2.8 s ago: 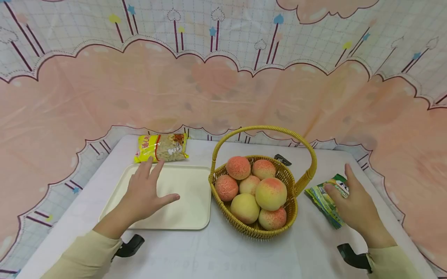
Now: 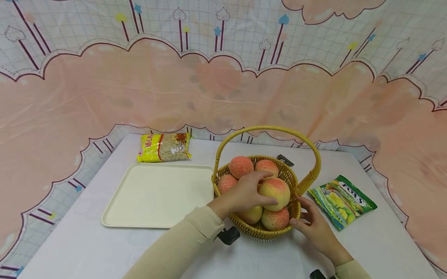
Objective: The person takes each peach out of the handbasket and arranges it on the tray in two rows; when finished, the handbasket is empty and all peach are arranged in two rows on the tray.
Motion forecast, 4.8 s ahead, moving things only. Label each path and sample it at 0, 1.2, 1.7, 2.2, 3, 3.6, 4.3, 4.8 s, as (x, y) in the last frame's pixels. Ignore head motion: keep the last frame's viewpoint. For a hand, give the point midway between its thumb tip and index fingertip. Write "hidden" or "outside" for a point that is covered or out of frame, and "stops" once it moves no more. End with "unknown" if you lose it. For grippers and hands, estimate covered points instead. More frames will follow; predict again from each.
yellow peach with red blush: (275, 194) (261, 192) (237, 191) (213, 189) (190, 180) (197, 175) (201, 172) (202, 172)
left hand: (271, 187) (260, 185) (235, 186) (210, 185) (185, 175) (193, 170) (197, 167) (198, 167)

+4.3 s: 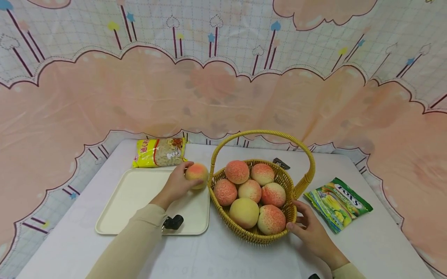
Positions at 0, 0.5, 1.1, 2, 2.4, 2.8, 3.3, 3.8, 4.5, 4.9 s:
left hand: (193, 171) (194, 171) (194, 172) (190, 170) (189, 172) (196, 178) (214, 187) (233, 185) (241, 170) (238, 167)

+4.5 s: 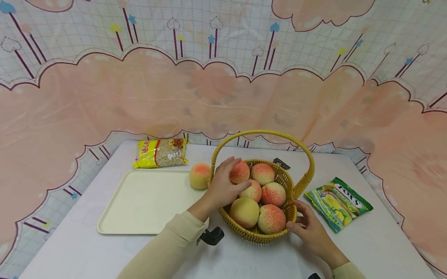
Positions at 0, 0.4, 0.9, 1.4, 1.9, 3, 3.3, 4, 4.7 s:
red peach: (239, 172) (239, 172) (239, 171) (239, 171) (240, 171) (241, 187) (235, 191) (211, 197) (191, 200)
left hand: (241, 170) (238, 167) (238, 165) (237, 166) (239, 167) (241, 184) (234, 189) (209, 194) (189, 198)

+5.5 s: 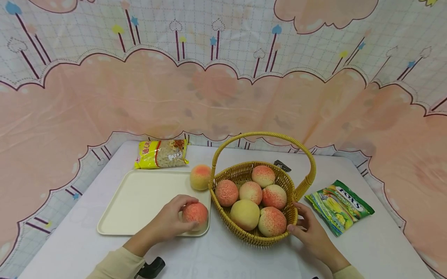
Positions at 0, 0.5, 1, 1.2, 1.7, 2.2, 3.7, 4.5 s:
red peach: (196, 215) (197, 220) (198, 220) (198, 220) (198, 227) stops
left hand: (194, 213) (196, 217) (197, 216) (196, 214) (210, 208) (232, 202) (244, 211) (244, 212)

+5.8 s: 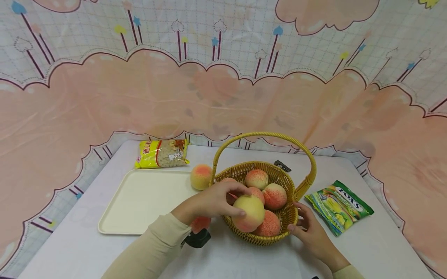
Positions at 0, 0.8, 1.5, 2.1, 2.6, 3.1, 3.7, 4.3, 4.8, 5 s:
yellow peach with red blush: (248, 213) (250, 216) (240, 209) (213, 203) (189, 196) (177, 191) (173, 187) (176, 182) (176, 179) (177, 178)
left hand: (244, 205) (249, 214) (238, 204) (208, 198) (184, 192) (171, 187) (169, 181) (171, 176) (172, 172) (172, 172)

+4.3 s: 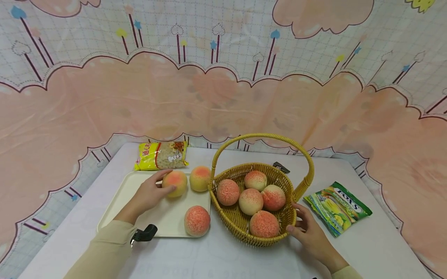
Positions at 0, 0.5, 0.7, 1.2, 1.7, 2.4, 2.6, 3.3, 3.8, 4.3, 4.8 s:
left hand: (171, 177) (171, 174) (172, 173) (173, 172) (175, 172) (171, 170) (170, 170) (185, 180) (202, 186) (222, 196) (245, 203)

